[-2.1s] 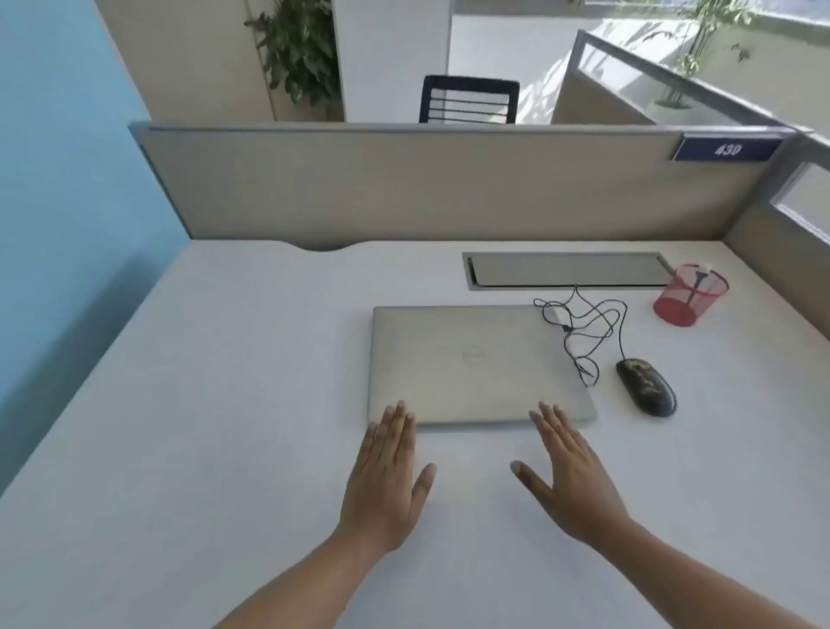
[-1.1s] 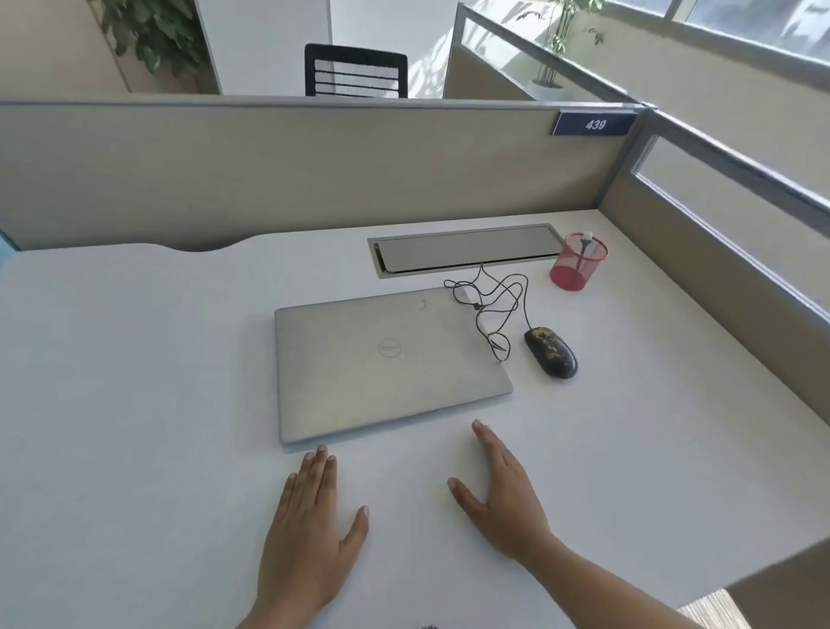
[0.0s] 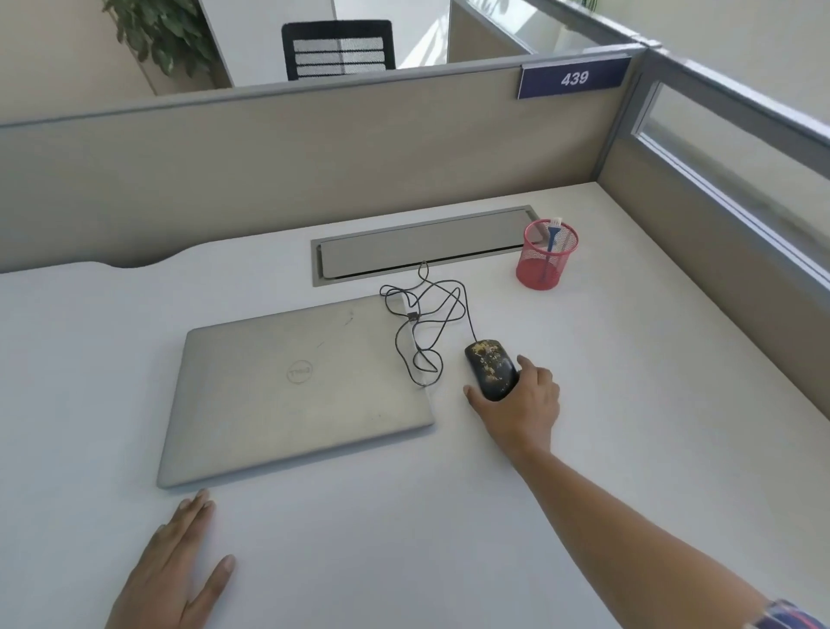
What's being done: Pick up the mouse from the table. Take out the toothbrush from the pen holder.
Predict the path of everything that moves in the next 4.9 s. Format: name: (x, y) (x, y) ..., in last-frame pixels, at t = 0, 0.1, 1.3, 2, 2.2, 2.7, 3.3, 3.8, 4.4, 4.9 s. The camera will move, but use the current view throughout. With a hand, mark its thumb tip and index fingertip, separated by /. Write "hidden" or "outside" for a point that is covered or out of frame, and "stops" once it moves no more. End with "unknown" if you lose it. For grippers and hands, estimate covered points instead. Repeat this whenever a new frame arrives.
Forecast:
black wired mouse: (492, 368) (491, 367) (535, 408) (521, 405) (518, 402) hidden hidden hidden (507, 415) (484, 497)
small blue toothbrush: (551, 241) (551, 241) (551, 241) (551, 241) (551, 241) hidden hidden hidden (609, 244) (671, 506)
left hand: (234, 545)/(214, 507) (231, 548)/(233, 483) (475, 368)/(526, 388) (475, 362)/(528, 369) (474, 360)/(522, 368) unknown
right hand: (468, 385)/(520, 358) (471, 382)/(513, 361) (508, 430)/(546, 394) (587, 332)/(583, 321) (578, 262)/(577, 257) unknown

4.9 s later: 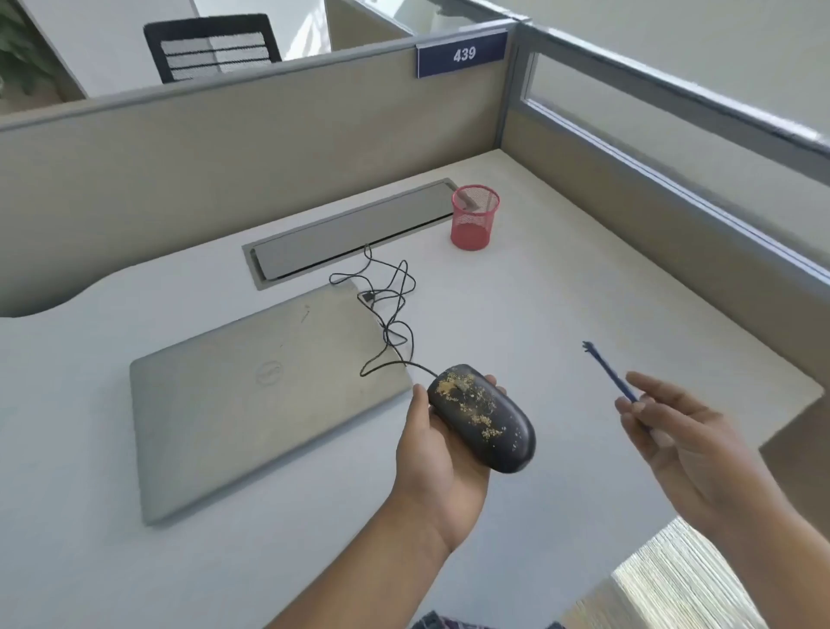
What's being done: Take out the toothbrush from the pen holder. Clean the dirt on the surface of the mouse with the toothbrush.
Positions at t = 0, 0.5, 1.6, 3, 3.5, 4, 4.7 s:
black wired mouse: (481, 418) (532, 540) outside outside outside outside outside
small blue toothbrush: (620, 384) outside outside outside outside outside outside
left hand: (422, 384)/(479, 376) (468, 471)/(542, 483) (779, 564)/outside outside outside outside (825, 533)/outside
right hand: (631, 409)/(626, 382) outside outside outside outside outside outside

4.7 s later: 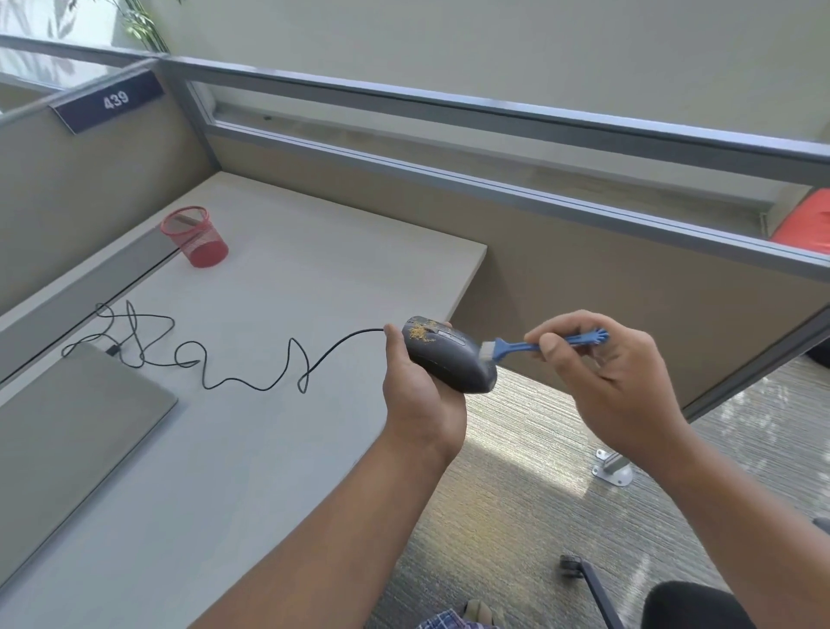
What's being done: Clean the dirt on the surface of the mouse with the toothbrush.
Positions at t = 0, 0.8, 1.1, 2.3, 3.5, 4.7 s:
black wired mouse: (450, 354) (451, 351) (457, 355) (453, 355) (480, 360) (457, 345)
small blue toothbrush: (542, 345) (530, 372) (517, 346) (534, 366) (522, 298) (562, 332)
left hand: (392, 324)/(438, 319) (391, 320)/(437, 315) (395, 325)/(446, 318) (391, 330)/(445, 321) (420, 325)/(468, 316) (394, 318)/(451, 311)
right hand: (549, 332)/(530, 339) (533, 363)/(520, 367) (524, 331)/(511, 339) (543, 349)/(526, 358) (524, 279)/(513, 291) (569, 301)/(553, 322)

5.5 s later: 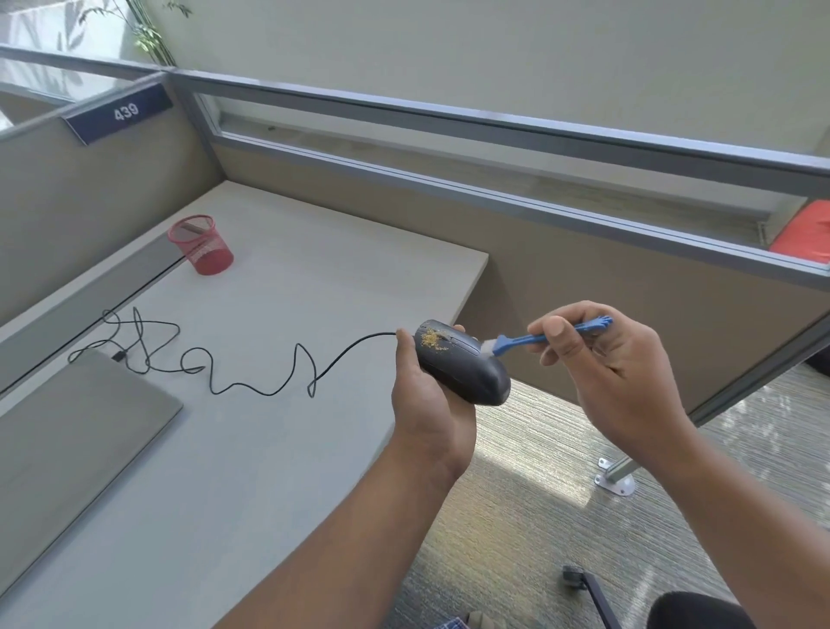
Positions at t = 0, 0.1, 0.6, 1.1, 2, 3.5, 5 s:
black wired mouse: (462, 362) (467, 366) (457, 363) (459, 367) (461, 368) (450, 358) (431, 361)
small blue toothbrush: (545, 336) (517, 330) (533, 332) (536, 342) (516, 357) (505, 338) (525, 334)
left hand: (401, 333)/(456, 329) (408, 334)/(462, 329) (399, 328)/(444, 326) (400, 333)/(444, 330) (402, 332)/(450, 333) (389, 328)/(436, 324) (365, 339)/(418, 327)
right hand: (549, 319)/(534, 333) (522, 311)/(508, 323) (533, 313)/(523, 328) (535, 324)/(525, 341) (514, 339)/(506, 355) (502, 333)/(499, 341) (529, 319)/(512, 331)

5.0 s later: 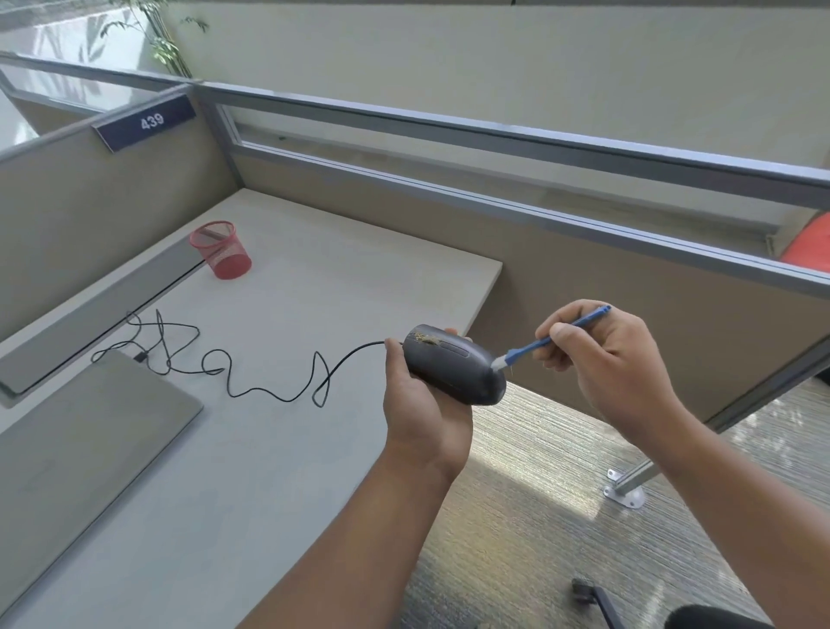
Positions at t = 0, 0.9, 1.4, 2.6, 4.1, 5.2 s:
small blue toothbrush: (550, 338) (540, 324) (517, 331) (498, 308) (474, 302) (459, 310)
left hand: (391, 342)/(440, 331) (386, 334)/(429, 323) (383, 336)/(433, 327) (401, 328)/(437, 326) (407, 317)/(453, 321) (402, 313)/(443, 318)
right hand: (554, 324)/(538, 335) (543, 312)/(533, 319) (521, 318)/(509, 333) (497, 300)/(484, 307) (471, 284)/(467, 300) (458, 302)/(446, 308)

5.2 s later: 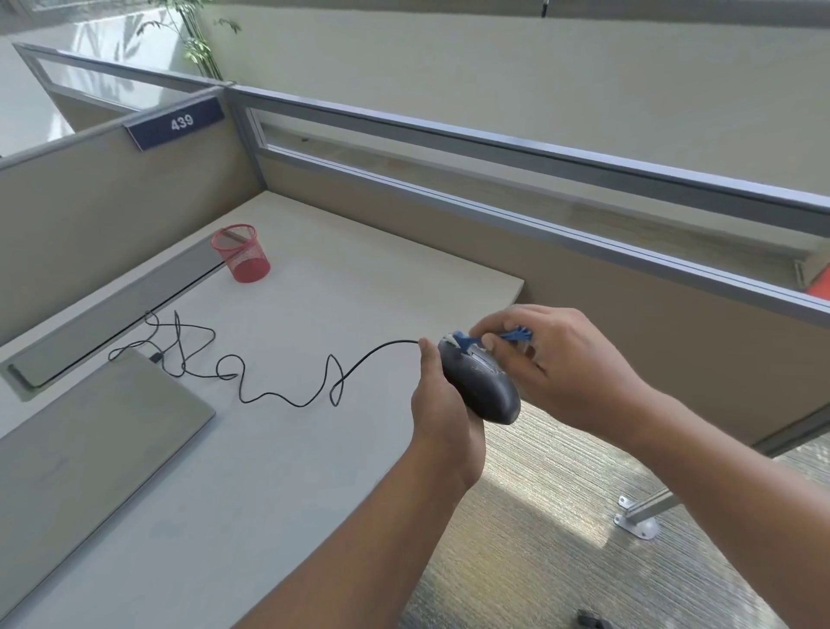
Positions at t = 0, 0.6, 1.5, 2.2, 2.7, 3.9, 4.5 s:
black wired mouse: (480, 380) (463, 373) (458, 371) (455, 372) (452, 370) (471, 371) (464, 376)
small blue toothbrush: (488, 340) (528, 361) (536, 359) (523, 373) (555, 391) (495, 320) (499, 335)
left hand: (426, 336)/(467, 342) (406, 336)/(447, 343) (402, 334)/(447, 337) (395, 338)/(440, 335) (391, 340)/(438, 334) (415, 326)/(460, 330) (411, 331)/(452, 333)
right hand: (488, 333)/(473, 336) (531, 366)/(502, 368) (535, 358)/(516, 368) (527, 373)/(506, 382) (552, 386)/(536, 401) (497, 320)/(473, 323) (505, 339)/(480, 349)

